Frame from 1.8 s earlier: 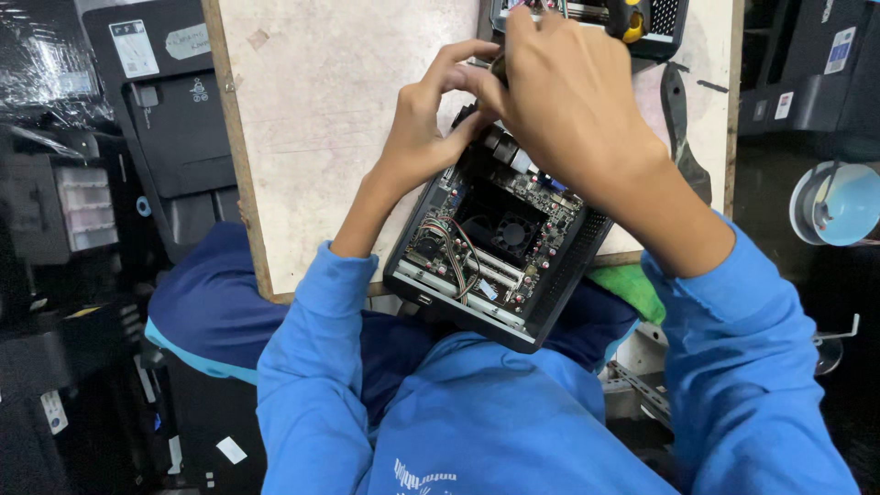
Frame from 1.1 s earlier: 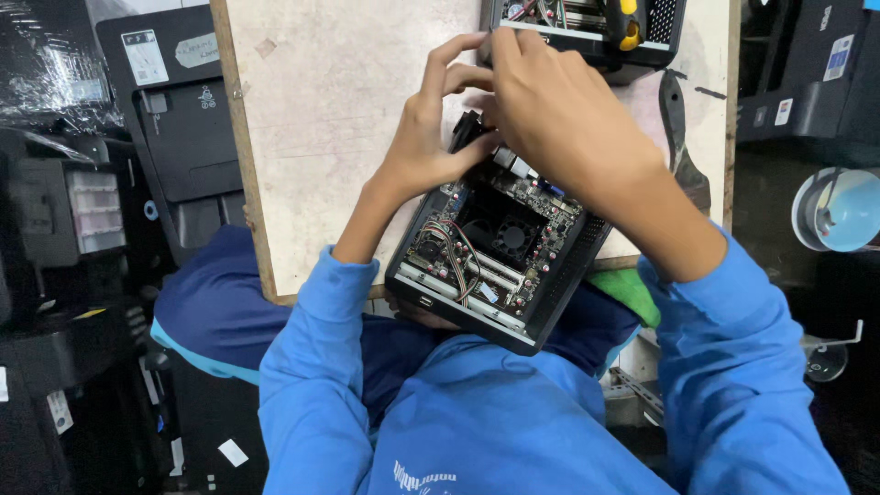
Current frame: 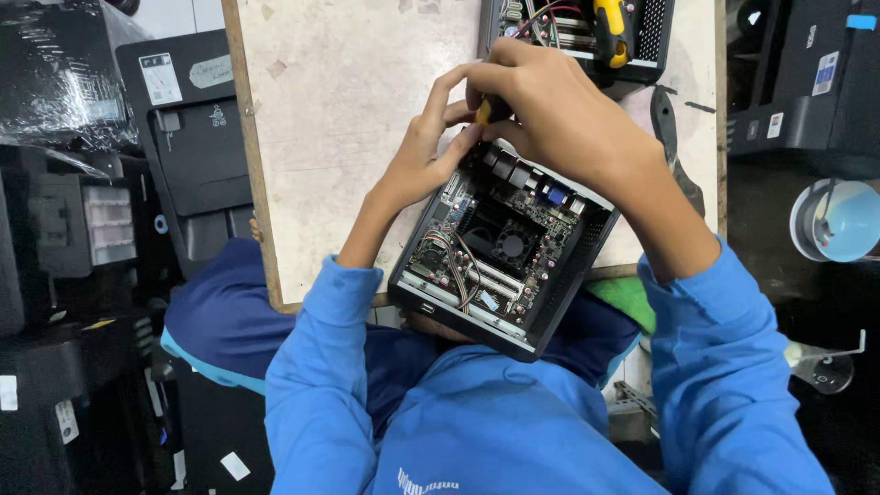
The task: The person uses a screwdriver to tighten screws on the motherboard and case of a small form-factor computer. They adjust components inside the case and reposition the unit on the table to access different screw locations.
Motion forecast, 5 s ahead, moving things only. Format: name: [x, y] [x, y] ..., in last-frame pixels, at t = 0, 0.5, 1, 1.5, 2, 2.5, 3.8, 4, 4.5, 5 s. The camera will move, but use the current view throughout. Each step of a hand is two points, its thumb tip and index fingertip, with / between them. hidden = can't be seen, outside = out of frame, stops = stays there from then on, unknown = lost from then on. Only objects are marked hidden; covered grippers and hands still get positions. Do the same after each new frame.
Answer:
yellow and black screwdriver: [485, 110] [491, 108] [495, 106] [484, 123] [513, 150] [523, 186] [518, 131] [506, 125] hidden hidden
left hand: [479, 124]/[474, 67] [501, 141]/[464, 67] [489, 132]/[457, 35] [480, 140]/[458, 51] [453, 201]/[434, 155] [448, 199]/[443, 168] [449, 196]/[433, 161] [483, 175]/[454, 120] [465, 164]/[467, 109] [455, 174]/[470, 127]
right hand: [487, 128]/[473, 99] [463, 72]/[517, 105] [467, 115]/[508, 96] [487, 132]/[478, 107] [475, 150]/[493, 144] [496, 176]/[502, 169] [483, 117]/[503, 121] [465, 120]/[498, 89] [515, 156]/[493, 154] [475, 151]/[484, 129]

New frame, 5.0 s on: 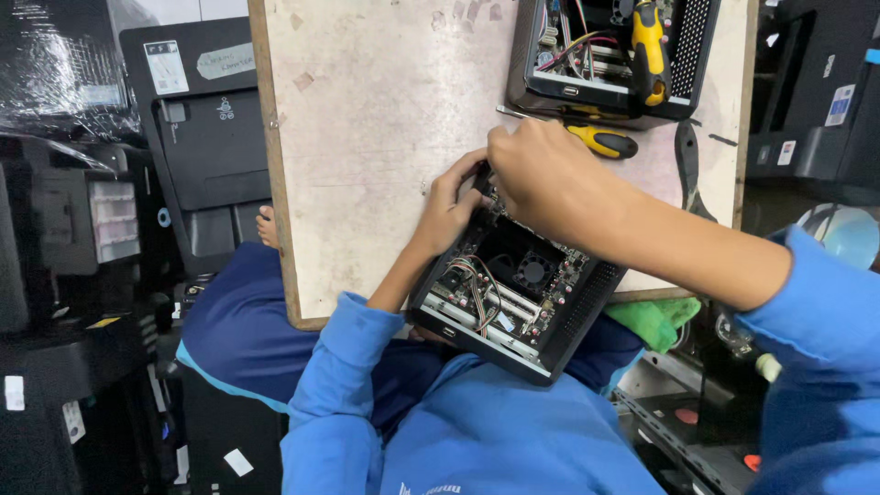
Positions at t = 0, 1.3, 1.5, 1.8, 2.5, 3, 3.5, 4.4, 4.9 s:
open black mini computer case: [517, 271] [513, 277] [507, 269] [471, 242] [407, 164] [405, 169] [387, 123] [381, 94] [381, 98]
yellow and black screwdriver: hidden hidden [639, 235] [714, 244] [600, 178] [638, 225] [558, 223] [429, 142] [422, 161]
yellow and black screwdriver: [583, 135] [583, 135] [583, 135] [583, 135] [583, 135] [569, 163] [529, 206] [476, 148] [449, 118]
left hand: [481, 196]/[499, 150] [487, 187]/[496, 153] [470, 186]/[478, 153] [416, 163]/[422, 134] [338, 73]/[335, 44] [447, 286]/[412, 260] [458, 235]/[415, 213] [456, 201]/[416, 179] [442, 194]/[420, 140]
right hand: [507, 179]/[516, 158] [519, 160]/[540, 157] [597, 228]/[640, 198] [683, 202]/[681, 228] [571, 166]/[591, 158] [565, 188]/[587, 170] [508, 228]/[527, 167] [386, 142]/[411, 133] [408, 234]/[425, 138]

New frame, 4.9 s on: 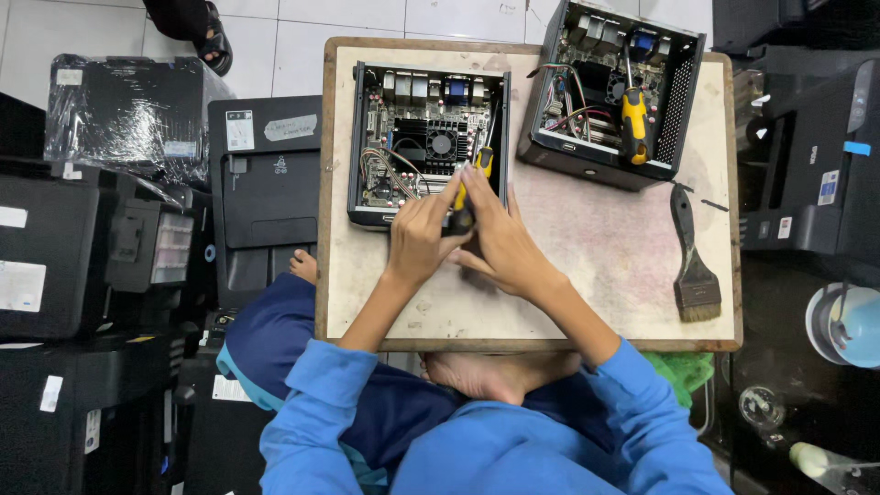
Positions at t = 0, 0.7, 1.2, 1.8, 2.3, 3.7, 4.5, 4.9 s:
yellow and black screwdriver: [459, 194] [413, 159] [428, 141] [427, 147] [423, 154] [420, 147] [426, 174] [424, 159]
yellow and black screwdriver: [484, 162] [473, 159] [456, 144] [454, 150] [465, 149] [443, 145] [444, 176] [454, 161]
left hand: [473, 225]/[459, 177] [425, 186]/[417, 163] [434, 165]/[423, 140] [439, 172]/[418, 148] [429, 175]/[413, 174] [426, 147]/[416, 145] [433, 185]/[415, 182] [425, 179]/[409, 177]
right hand: [443, 252]/[463, 175] [481, 156]/[464, 150] [441, 157]/[464, 142] [446, 165]/[460, 149] [453, 172]/[466, 157] [433, 192]/[453, 143] [437, 201]/[458, 181] [524, 170]/[534, 159]

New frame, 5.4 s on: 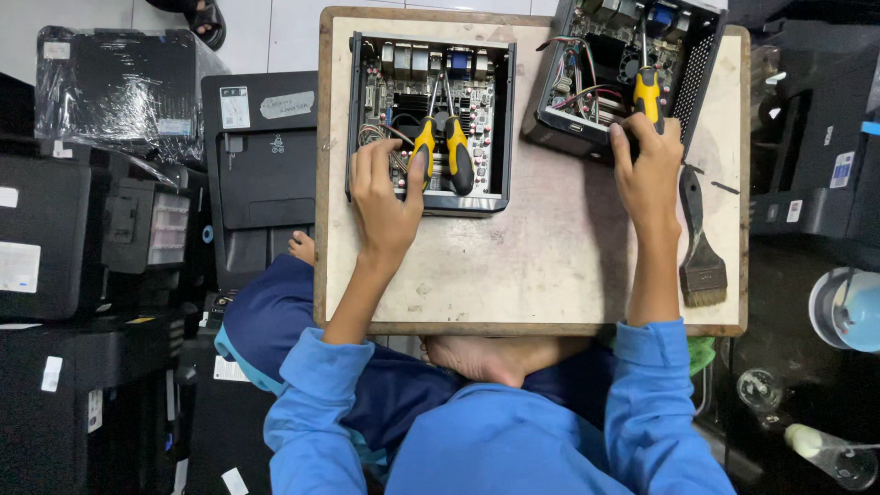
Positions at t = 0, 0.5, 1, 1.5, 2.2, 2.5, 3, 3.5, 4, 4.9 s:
open black mini computer case: [430, 124] [430, 124] [430, 124] [430, 124] [430, 124] [430, 124] [430, 124] [520, 53] [655, 75] [677, 100]
open black mini computer case: [626, 76] [615, 149] [580, 260] [578, 265] [576, 266] [582, 270] [583, 280] [583, 280] [583, 280] [531, 270]
yellow and black screwdriver: [425, 140] [430, 138] [693, 92] stops
large yellow and black screwdriver: [648, 92] [648, 92] [648, 92] [740, 278] [741, 244] [800, 327] [728, 329] [677, 314] [669, 314] [618, 231]
left hand: [418, 155]/[403, 145] [425, 161]/[419, 154] [548, 328]/[532, 316] [574, 358]/[546, 326] [574, 350]/[546, 330] [602, 363]/[579, 345] [385, 177]/[328, 186] [471, 115]/[431, 93] [576, 124]/[566, 90] [476, 254]/[478, 206]
right hand: [614, 127]/[619, 128] [602, 214]/[610, 223] [576, 339]/[576, 330] [797, 316]/[801, 275] [798, 230]/[796, 222] outside/[822, 319] [683, 304]/[732, 319] [661, 316]/[675, 292] [667, 328]/[674, 298] [613, 240]/[600, 213]

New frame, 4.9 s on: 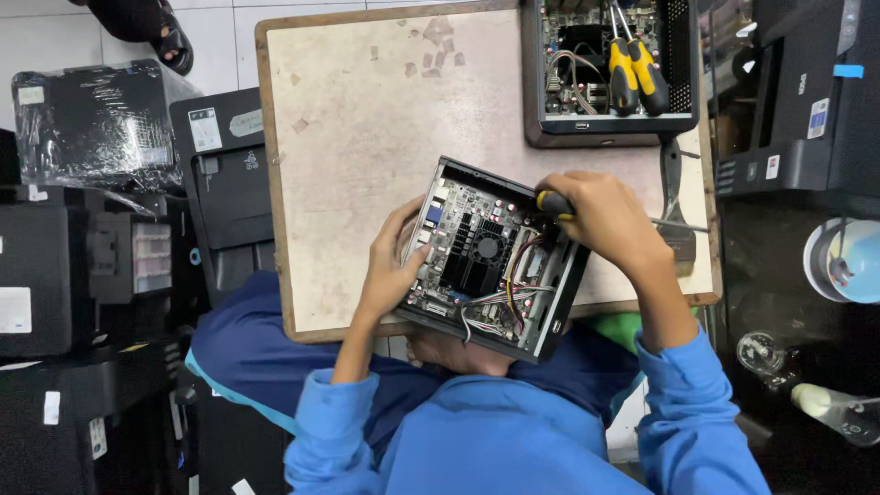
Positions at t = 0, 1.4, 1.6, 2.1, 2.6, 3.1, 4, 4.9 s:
open black mini computer case: [492, 258] [482, 265] [480, 266] [480, 265] [474, 261] [479, 261] stops
large yellow and black screwdriver: [577, 209] [614, 211] [601, 220] [606, 169] [581, 196] [579, 204] [622, 203] [566, 172]
left hand: [429, 249]/[425, 201] [414, 271]/[393, 230] [418, 277]/[397, 230] [419, 277]/[398, 229] [433, 253]/[405, 209] [543, 158]/[551, 209] [563, 210]/[564, 209] [562, 202]/[565, 176]
right hand: [563, 219]/[547, 194] [650, 205]/[599, 216] [654, 249]/[586, 206] [668, 144]/[627, 134] [599, 190]/[579, 176] [568, 203]/[549, 208] [616, 181]/[617, 216] [643, 196]/[570, 201]

